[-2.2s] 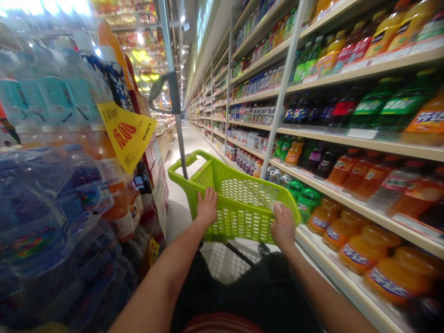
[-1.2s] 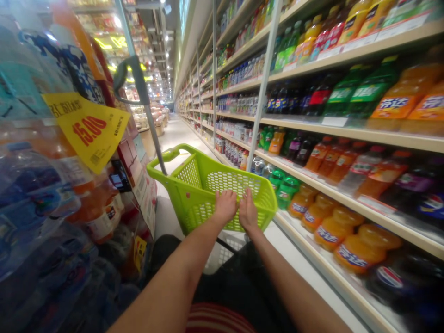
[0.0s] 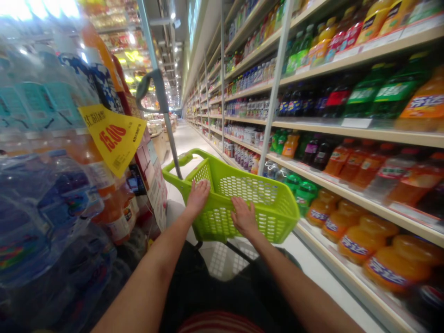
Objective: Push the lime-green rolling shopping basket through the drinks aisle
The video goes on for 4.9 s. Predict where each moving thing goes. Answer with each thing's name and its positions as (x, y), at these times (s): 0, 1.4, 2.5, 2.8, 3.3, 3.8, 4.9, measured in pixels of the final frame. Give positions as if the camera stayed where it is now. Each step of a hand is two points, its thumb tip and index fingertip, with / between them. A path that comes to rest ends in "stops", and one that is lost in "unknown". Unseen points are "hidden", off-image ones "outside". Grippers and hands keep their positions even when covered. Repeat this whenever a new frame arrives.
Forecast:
small white wipe: (205, 183) (198, 177) (204, 176) (206, 180) (204, 179) (205, 179) (214, 193)
left hand: (203, 194)/(210, 185) (196, 186)/(202, 177) (204, 189)/(208, 178) (207, 192)/(211, 182) (204, 190)/(210, 181) (204, 190)/(209, 181) (216, 201)/(212, 184)
right hand: (233, 210)/(230, 198) (238, 210)/(234, 197) (238, 211)/(235, 198) (238, 211)/(235, 198) (237, 210)/(234, 198) (238, 210)/(235, 198) (215, 196)/(215, 187)

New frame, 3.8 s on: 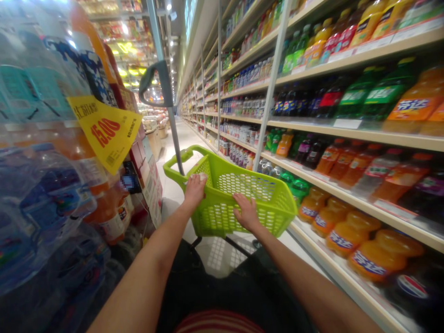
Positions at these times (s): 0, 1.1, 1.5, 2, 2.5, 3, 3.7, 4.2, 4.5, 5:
small white wipe: (202, 177) (211, 191) (229, 188) (223, 186) (228, 183) (229, 188) (239, 190) (239, 191) (253, 195) (243, 192)
left hand: (202, 188)/(206, 178) (214, 199)/(209, 182) (213, 202)/(210, 183) (213, 202)/(209, 184) (210, 203)/(208, 183) (208, 201)/(208, 183) (210, 204)/(214, 187) (216, 205)/(219, 188) stops
right hand: (235, 208)/(232, 196) (212, 194)/(212, 185) (233, 193)/(226, 188) (219, 194)/(220, 186) (229, 193)/(221, 184) (235, 198)/(227, 189) (242, 202)/(235, 191) (238, 198)/(235, 190) (258, 202)/(251, 195) (249, 203)/(240, 193)

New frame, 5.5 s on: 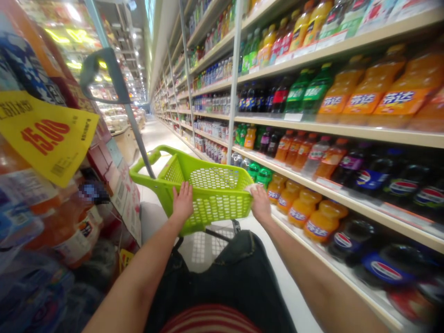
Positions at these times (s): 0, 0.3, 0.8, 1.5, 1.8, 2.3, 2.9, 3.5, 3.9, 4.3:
small white wipe: (251, 189) (219, 188) (234, 188) (210, 188) (213, 187) (199, 187) (202, 185) (192, 186) (197, 184) (196, 185)
left hand: (188, 203)/(191, 185) (195, 204)/(197, 188) (191, 204)/(190, 187) (185, 203)/(185, 185) (181, 202)/(182, 185) (178, 199)/(178, 184) (178, 199)/(178, 184) (184, 201)/(182, 186) (182, 201)/(184, 185) (187, 201)/(189, 187)
right hand: (252, 197)/(246, 188) (226, 198)/(217, 189) (238, 199)/(230, 190) (215, 199)/(205, 189) (219, 198)/(209, 188) (206, 198)/(195, 188) (208, 196)/(198, 187) (193, 197)/(187, 188) (203, 194)/(194, 185) (201, 195)/(191, 187)

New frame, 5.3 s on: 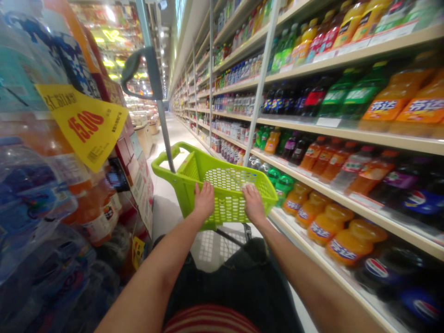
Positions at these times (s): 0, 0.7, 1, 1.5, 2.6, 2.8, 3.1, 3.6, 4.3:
lime-green rolling shopping basket: (215, 187) (215, 186) (214, 186) (217, 189) (219, 192) (218, 193) (216, 192) (216, 192) (208, 195)
small white wipe: (246, 188) (244, 188) (236, 188) (216, 185) (214, 184) (200, 178) (194, 176) (187, 190) (169, 146)
left hand: (210, 200)/(212, 186) (212, 201)/(215, 187) (202, 199)/(205, 183) (198, 196)/(200, 182) (187, 194)/(186, 177) (190, 194)/(190, 178) (195, 181)/(196, 177) (191, 184)/(189, 183) (171, 157)/(174, 153)
right hand: (247, 199)/(240, 189) (246, 200)/(238, 189) (241, 199)/(232, 188) (221, 197)/(213, 186) (216, 191)/(210, 182) (201, 188)/(196, 179) (196, 184)/(196, 174) (190, 187)/(192, 180) (176, 161)/(166, 147)

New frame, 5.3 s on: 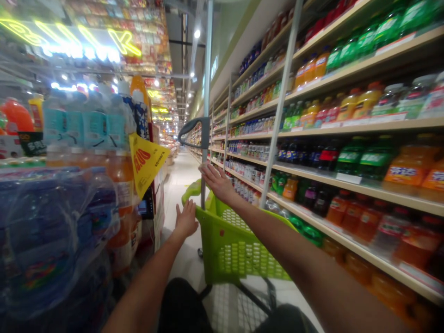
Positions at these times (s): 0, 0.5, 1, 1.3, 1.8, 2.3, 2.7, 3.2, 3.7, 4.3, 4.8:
lime-green rolling shopping basket: (239, 239) (239, 239) (240, 236) (239, 237) (240, 235) (240, 233) (241, 230) (241, 231) stops
small white wipe: (203, 168) (201, 175) (199, 198) (201, 177) (202, 188) (200, 210) (204, 235) (210, 215) (211, 227) (218, 241) (226, 229)
left hand: (196, 222)/(196, 203) (196, 224)/(196, 204) (195, 224)/(196, 204) (194, 224)/(196, 204) (194, 225)/(196, 205) (192, 224)/(196, 205) (193, 232)/(196, 213) (194, 245)/(197, 224) (198, 251)/(201, 230) (209, 254)/(211, 234) (219, 250)/(220, 231)
right hand: (209, 183)/(200, 176) (208, 190)/(197, 183) (208, 208)/(196, 203) (209, 193)/(197, 185) (206, 202)/(197, 193) (206, 223)/(198, 214) (208, 249)/(201, 240) (212, 228)/(206, 217) (216, 241)/(208, 230) (222, 253)/(213, 243) (230, 244)/(221, 233)

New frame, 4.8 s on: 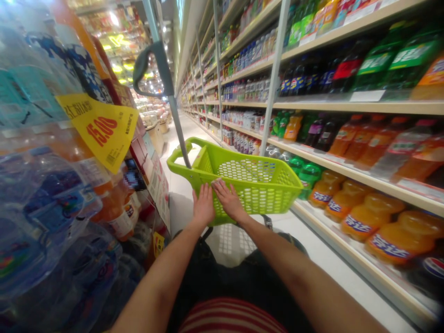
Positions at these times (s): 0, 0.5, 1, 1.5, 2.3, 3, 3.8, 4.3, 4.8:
small white wipe: (216, 184) (229, 180) (239, 190) (246, 198) (271, 189) (292, 189) (303, 185) (277, 199) (269, 193)
left hand: (210, 204)/(210, 187) (218, 203)/(219, 186) (228, 205)/(228, 188) (239, 207)/(240, 191) (257, 206)/(261, 189) (274, 203)/(278, 188) (282, 202)/(289, 188) (266, 207)/(273, 193) (259, 204)/(262, 192)
right hand: (221, 196)/(212, 188) (232, 192)/(224, 182) (245, 202)/(236, 193) (251, 208)/(241, 200) (274, 203)/(266, 193) (295, 204)/(288, 192) (303, 201)/(298, 188) (283, 212)/(273, 199) (269, 205)/(262, 196)

